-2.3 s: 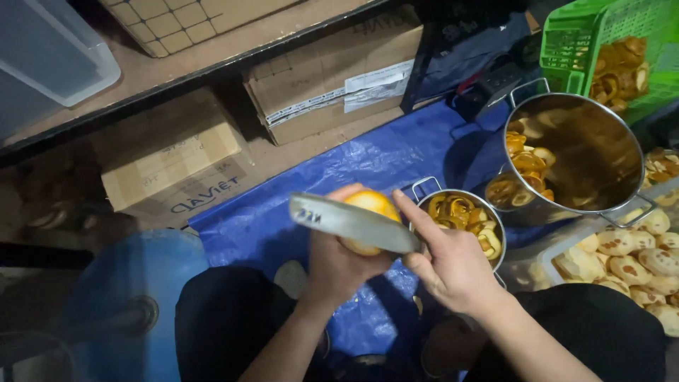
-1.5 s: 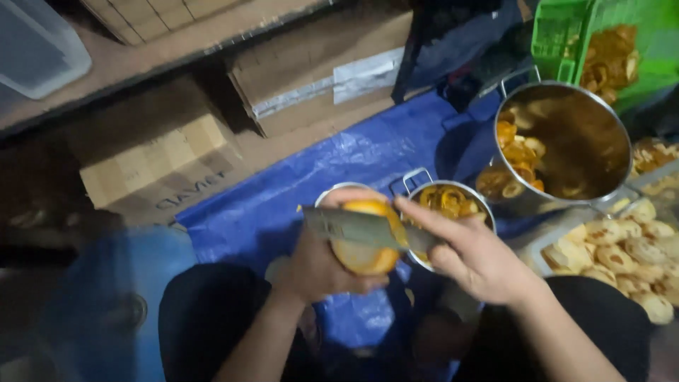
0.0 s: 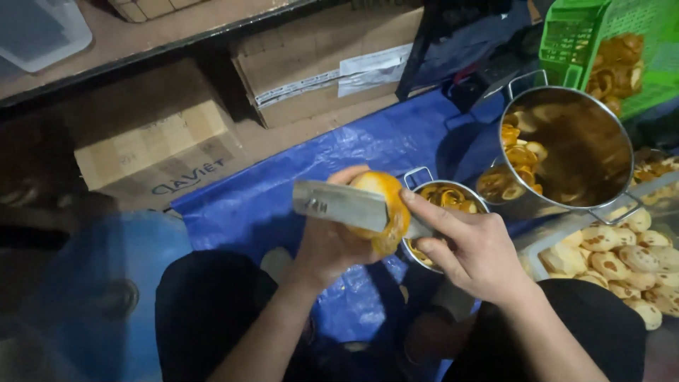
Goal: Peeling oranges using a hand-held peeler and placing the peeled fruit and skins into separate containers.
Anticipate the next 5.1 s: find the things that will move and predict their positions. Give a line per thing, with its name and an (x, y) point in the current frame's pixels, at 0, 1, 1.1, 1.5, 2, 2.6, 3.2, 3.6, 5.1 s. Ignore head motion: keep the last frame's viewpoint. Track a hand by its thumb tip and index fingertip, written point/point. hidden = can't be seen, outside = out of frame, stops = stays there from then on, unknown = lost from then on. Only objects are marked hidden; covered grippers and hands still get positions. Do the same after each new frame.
orange: (376, 204) (372, 242) (371, 238) (375, 224) (352, 218) (362, 229) (374, 218) (364, 216) (363, 238)
steel knife: (355, 208) (357, 233) (358, 229) (370, 199) (369, 230) (370, 232) (363, 230) (363, 232) (381, 244)
strip of orange peel: (394, 225) (409, 268) (410, 264) (418, 251) (388, 253) (404, 257) (410, 255) (399, 250) (411, 265)
left hand: (387, 253)/(366, 171) (384, 288)/(393, 205) (385, 281)/(392, 200) (395, 264)/(384, 185) (361, 269)/(369, 187) (387, 276)/(381, 200) (393, 263)/(385, 185) (389, 261)/(382, 190) (371, 289)/(387, 206)
right hand: (419, 243)/(409, 195) (430, 260)/(399, 205) (431, 257)/(400, 205) (437, 243)/(408, 195) (430, 254)/(413, 206) (433, 254)/(412, 201) (428, 257)/(407, 210) (431, 254)/(414, 207) (448, 261)/(420, 211)

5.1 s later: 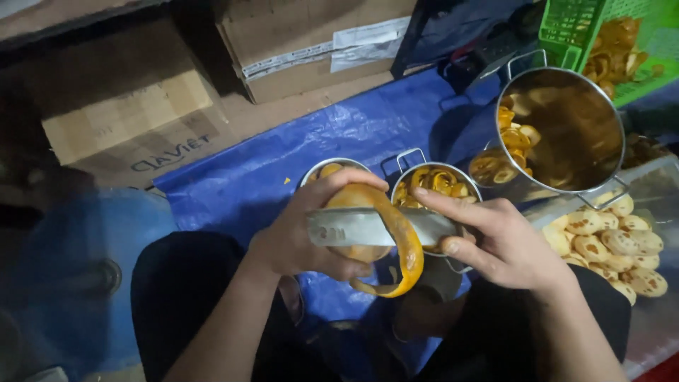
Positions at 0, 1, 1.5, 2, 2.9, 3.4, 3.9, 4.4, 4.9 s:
orange: (359, 221) (374, 248) (366, 198) (354, 201) (359, 218) (367, 241) (346, 201) (352, 207) (358, 218)
steel knife: (376, 227) (366, 235) (347, 218) (361, 226) (366, 227) (345, 247) (370, 223) (353, 231) (355, 229)
strip of orange peel: (408, 249) (424, 260) (400, 241) (402, 238) (405, 246) (410, 267) (392, 236) (407, 246) (412, 249)
left hand: (366, 274)/(385, 187) (382, 293)/(402, 209) (374, 245)/(378, 165) (368, 256)/(374, 170) (373, 270)/(386, 184) (362, 292)/(397, 210) (367, 254)/(374, 171) (369, 265)/(376, 175) (375, 269)/(384, 182)
right hand: (444, 245)/(416, 193) (443, 251)/(407, 203) (420, 246)/(400, 201) (433, 248)/(413, 198) (438, 249)/(412, 199) (428, 260)/(396, 218) (437, 241)/(422, 194) (428, 252)/(405, 198) (432, 250)/(408, 197)

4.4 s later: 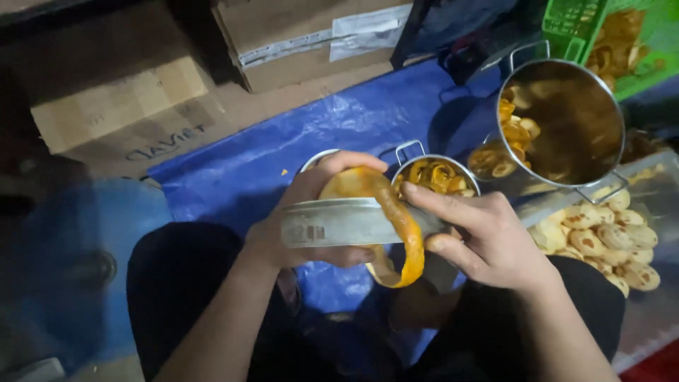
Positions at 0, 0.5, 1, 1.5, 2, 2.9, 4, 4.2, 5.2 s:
orange: (354, 198) (360, 210) (362, 213) (361, 214) (378, 230) (351, 190) (375, 219) (380, 229) (358, 195)
steel knife: (354, 223) (357, 221) (366, 217) (368, 218) (358, 232) (370, 213) (364, 226) (355, 229) (355, 218)
strip of orange peel: (411, 239) (415, 242) (419, 239) (418, 236) (426, 246) (391, 227) (421, 240) (425, 249) (398, 235)
left hand: (371, 258)/(379, 166) (377, 262)/(387, 173) (377, 260)/(386, 176) (388, 255)/(366, 148) (388, 272)/(394, 158) (381, 247)/(367, 161) (387, 260)/(396, 185) (389, 267)/(402, 193) (384, 244)/(387, 173)
right hand: (431, 245)/(408, 190) (434, 243)/(411, 189) (440, 240)/(412, 187) (446, 239)/(415, 188) (446, 250)/(410, 199) (446, 233)/(426, 184) (451, 242)/(416, 193) (446, 246)/(411, 211) (442, 238)/(418, 195)

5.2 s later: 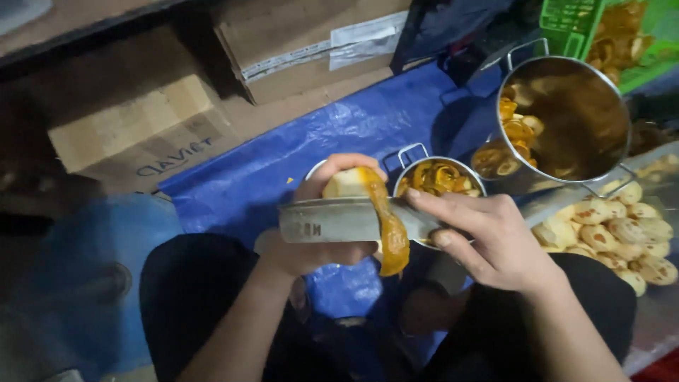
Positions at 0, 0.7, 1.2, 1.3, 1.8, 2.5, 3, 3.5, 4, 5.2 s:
orange: (352, 198) (352, 203) (362, 218) (359, 213) (377, 205) (355, 186) (366, 183) (348, 181) (373, 198) (360, 185)
steel knife: (352, 221) (357, 218) (354, 215) (358, 210) (375, 153) (352, 206) (353, 204) (368, 200) (355, 194) (364, 193)
strip of orange peel: (393, 236) (398, 234) (403, 236) (402, 232) (426, 218) (393, 234) (404, 227) (395, 218) (410, 225) (391, 214)
left hand: (379, 244)/(379, 176) (372, 252)/(373, 175) (379, 264)/(385, 183) (379, 249)/(377, 178) (401, 249)/(388, 178) (370, 228)/(355, 159) (388, 228)/(364, 156) (376, 220)/(349, 148) (393, 238)/(373, 162) (383, 221)/(353, 157)
right hand: (438, 237)/(413, 196) (440, 237)/(414, 195) (439, 240)/(408, 200) (442, 236)/(412, 194) (444, 209)/(401, 176) (420, 238)/(403, 187) (428, 236)/(411, 185) (435, 231)/(421, 177) (436, 230)/(413, 177) (432, 232)/(421, 182)

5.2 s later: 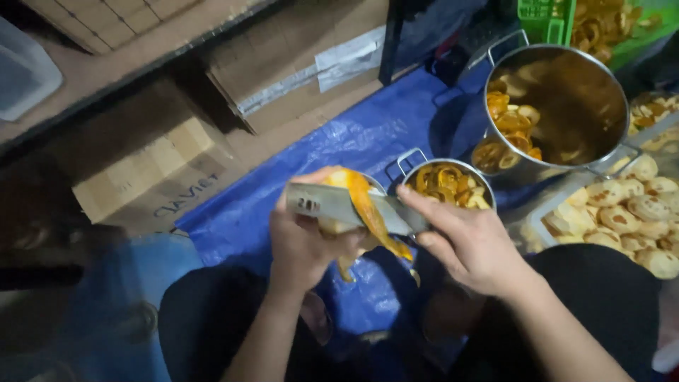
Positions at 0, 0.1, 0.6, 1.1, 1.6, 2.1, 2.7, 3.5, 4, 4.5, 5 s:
orange: (344, 202) (354, 204) (356, 207) (366, 208) (339, 197) (344, 197) (352, 200) (335, 195) (350, 200) (368, 193) (349, 194)
steel knife: (352, 208) (344, 204) (358, 201) (343, 202) (360, 213) (352, 210) (355, 206) (360, 197) (363, 187) (378, 144) (325, 194)
strip of orange peel: (377, 225) (387, 219) (393, 218) (396, 224) (374, 227) (382, 231) (386, 228) (378, 221) (396, 219) (415, 211) (376, 222)
left hand: (369, 233)/(335, 176) (379, 237)/(344, 174) (385, 238)/(352, 176) (389, 246)/(366, 176) (350, 227)/(327, 171) (360, 233)/(328, 169) (375, 236)/(339, 173) (365, 220)/(319, 176) (375, 224)/(333, 184) (387, 229)/(349, 168) (365, 224)/(334, 175)
right hand: (421, 237)/(405, 190) (419, 238)/(398, 189) (430, 235)/(405, 186) (423, 229)/(392, 199) (429, 238)/(405, 198) (425, 236)/(403, 195) (428, 234)/(405, 190) (422, 236)/(404, 191) (425, 226)/(400, 183) (432, 194)/(393, 173) (395, 234)/(376, 191)

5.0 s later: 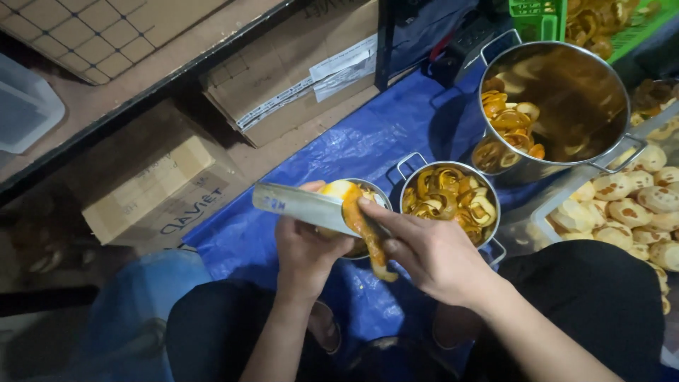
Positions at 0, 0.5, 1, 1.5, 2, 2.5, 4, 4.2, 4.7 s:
orange: (339, 207) (317, 202) (323, 206) (321, 202) (335, 205) (453, 157) (433, 154) (380, 147) (309, 210)
steel knife: (315, 209) (320, 212) (331, 207) (316, 197) (332, 190) (472, 117) (494, 136) (506, 126) (478, 200)
strip of orange peel: (367, 233) (351, 231) (359, 230) (356, 230) (363, 224) (479, 181) (500, 174) (522, 170) (453, 197)
left hand: (356, 236)/(324, 189) (346, 226)/(300, 182) (350, 234)/(306, 188) (347, 235)/(295, 190) (356, 239)/(306, 193) (475, 192)/(433, 131) (443, 165)/(416, 137) (379, 146)/(365, 128) (296, 221)/(287, 195)
right hand: (387, 244)/(366, 203) (390, 247)/(371, 204) (395, 244)/(375, 197) (390, 242)/(370, 191) (400, 238)/(380, 189) (530, 186)/(502, 136) (515, 173)/(503, 151) (539, 167)/(527, 141) (514, 222)/(499, 179)

